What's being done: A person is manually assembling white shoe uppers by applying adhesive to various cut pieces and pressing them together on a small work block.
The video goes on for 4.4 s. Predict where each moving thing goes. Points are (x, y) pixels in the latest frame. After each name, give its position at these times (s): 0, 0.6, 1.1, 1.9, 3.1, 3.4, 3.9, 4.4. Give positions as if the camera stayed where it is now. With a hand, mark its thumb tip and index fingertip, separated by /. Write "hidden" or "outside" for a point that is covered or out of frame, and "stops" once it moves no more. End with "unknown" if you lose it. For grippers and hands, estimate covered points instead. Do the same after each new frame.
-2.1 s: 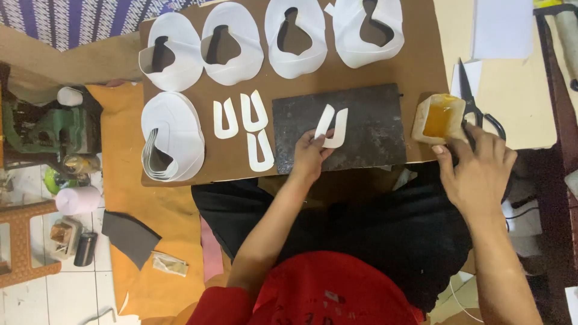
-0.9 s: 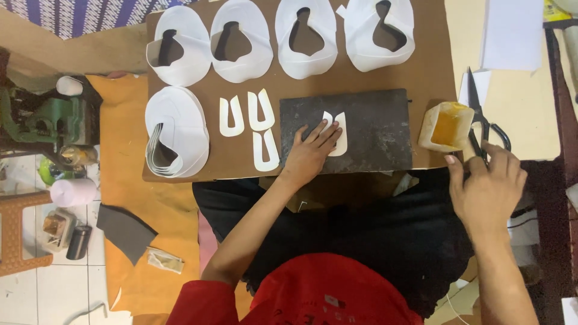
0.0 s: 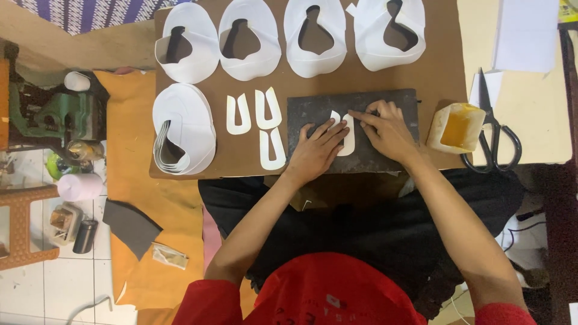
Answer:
right hand: (362, 123)/(352, 117) (363, 123)/(353, 116) (370, 136)/(355, 132) (369, 160)/(357, 153) (363, 151)/(356, 140) (364, 125)/(350, 111) (359, 168)/(349, 153) (441, 133)/(465, 125)

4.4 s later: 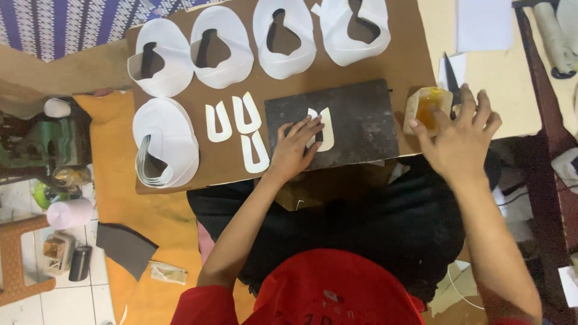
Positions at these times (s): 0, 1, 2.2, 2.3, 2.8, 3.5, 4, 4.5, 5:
left hand: (318, 144)/(321, 126) (304, 133)/(307, 121) (299, 130)/(305, 122) (300, 129)/(306, 122) (299, 129)/(305, 122) (299, 129)/(305, 122) (301, 129)/(306, 123) (300, 128)/(306, 122) (295, 132)/(309, 120)
right hand: (414, 119)/(437, 108) (428, 145)/(446, 128) (324, 127)/(313, 119) (325, 132)/(315, 125) (326, 146)/(315, 140) (328, 156)/(318, 149) (330, 156)/(320, 147) (331, 161)/(327, 148) (317, 164)/(319, 147)

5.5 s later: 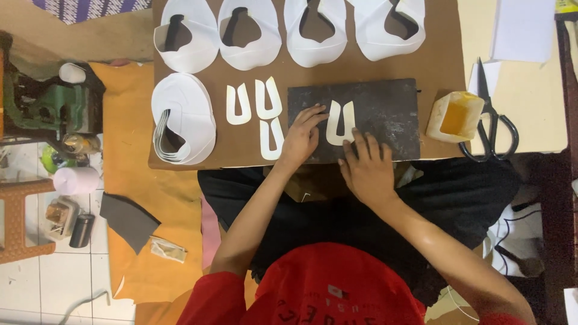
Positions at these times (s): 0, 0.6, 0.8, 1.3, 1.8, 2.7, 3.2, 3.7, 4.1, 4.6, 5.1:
white U-shaped cut piece: (340, 124) (340, 124) (340, 124) (340, 124) (340, 124) (340, 124) (340, 124) (340, 124) (337, 122) (328, 130) (240, 136)
left hand: (311, 125)/(330, 114) (310, 123)/(328, 114) (310, 124)/(328, 112) (307, 125)/(325, 111) (307, 124)/(326, 109) (307, 125)/(327, 117) (312, 123)/(329, 122) (310, 134)/(311, 131) (313, 147)/(314, 141) (322, 137)/(323, 129) (242, 148)/(236, 137)
right hand: (340, 158)/(345, 143) (336, 156)/(338, 142) (329, 150)/(326, 136) (338, 131)/(330, 114) (341, 121)/(329, 111) (340, 137)/(328, 127) (352, 154)/(339, 146) (360, 145)/(375, 121) (347, 137)/(366, 108) (343, 143)/(356, 114) (341, 157)/(355, 120)

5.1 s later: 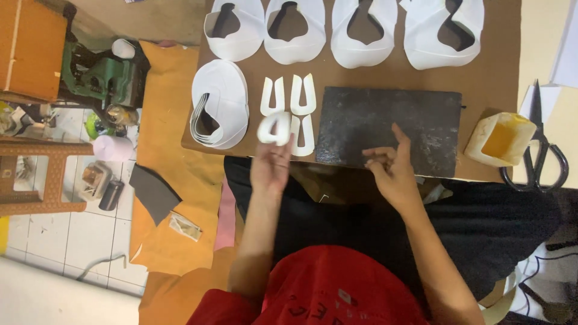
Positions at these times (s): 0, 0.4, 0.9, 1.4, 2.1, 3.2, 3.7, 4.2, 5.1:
white U-shaped cut piece: (275, 128) (270, 140) (280, 136) stops
white U-shaped cut piece: (273, 96) (273, 96) (273, 96) (273, 96) (273, 96) (273, 96) (283, 78) (323, 133) (456, 207)
white shoe upper: (235, 25) (235, 25) (235, 25) (235, 25) (235, 25) (235, 25) (235, 25) (235, 25) outside
left hand: (275, 141)/(270, 129) (266, 156)/(262, 143) (334, 166)/(328, 149) (388, 171)/(394, 157) (275, 101)/(273, 101) (268, 105)/(259, 100) (261, 94)/(270, 93) (281, 126)/(298, 135) (300, 26)/outside
right hand: (375, 163)/(395, 127) (390, 170)/(406, 139) (446, 177)/(447, 149) (443, 187)/(446, 188) (412, 204)/(424, 181) (382, 212)/(382, 190) (362, 164)/(364, 147) (325, 123)/(326, 100) (470, 205)/(469, 191)

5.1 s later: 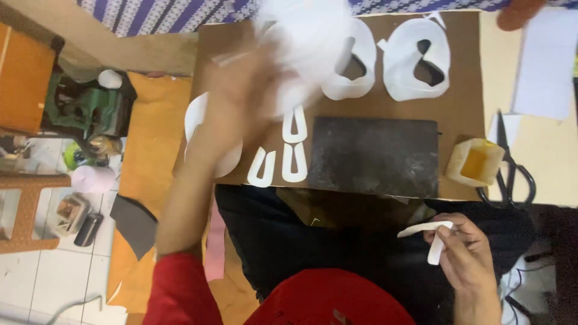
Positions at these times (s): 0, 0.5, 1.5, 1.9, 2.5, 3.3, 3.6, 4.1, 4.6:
white U-shaped cut piece: (432, 236) (449, 253) (390, 223) (377, 224) (377, 221) (374, 217) (376, 217) (389, 219) (396, 220)
white shoe upper: (303, 45) (372, 180) (365, 167) (374, 159) (375, 168) (369, 167) (362, 179) (384, 180) (371, 180)
left hand: (284, 79)/(282, 49) (363, 167)/(364, 162) (353, 153)/(362, 139) (354, 160)/(365, 163) (350, 169)/(362, 176) (347, 172)/(357, 179) (327, 179)/(354, 175) (359, 217)/(360, 177) (355, 214)/(350, 199)
right hand: (443, 233)/(441, 220) (465, 250)/(461, 245) (395, 215)/(400, 205) (384, 212)/(391, 203) (380, 210)/(400, 204) (377, 206)/(395, 201) (374, 208)/(396, 198) (371, 214)/(400, 203) (389, 220)/(428, 212)

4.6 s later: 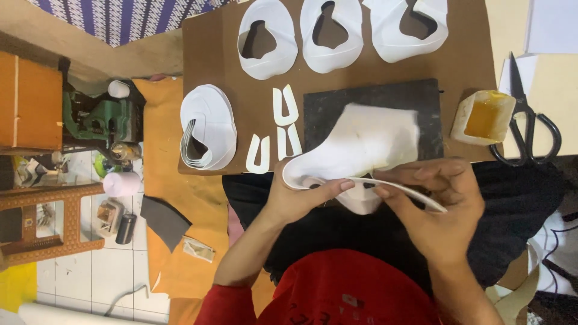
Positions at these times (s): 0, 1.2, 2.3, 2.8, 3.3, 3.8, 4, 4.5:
white U-shaped cut piece: (390, 190) (388, 180) (378, 178) (376, 178) hidden hidden hidden hidden
white shoe upper: (359, 149) (365, 147) (356, 164) (354, 168) (354, 171) (358, 170) (357, 167) (362, 165)
left hand: (344, 189)/(339, 174) (347, 186)/(338, 170) (341, 201)/(339, 179) (343, 204)/(341, 180) (339, 206)/(338, 178) (346, 202)/(344, 170) (353, 197)/(349, 169) (358, 192)/(353, 162)
right hand: (383, 191)/(423, 177) (376, 187)/(407, 172) (383, 190)/(407, 174) (378, 193)/(401, 166) (389, 184)/(398, 156) (391, 169)/(407, 140) (370, 190)/(398, 118) (364, 177)/(393, 108)

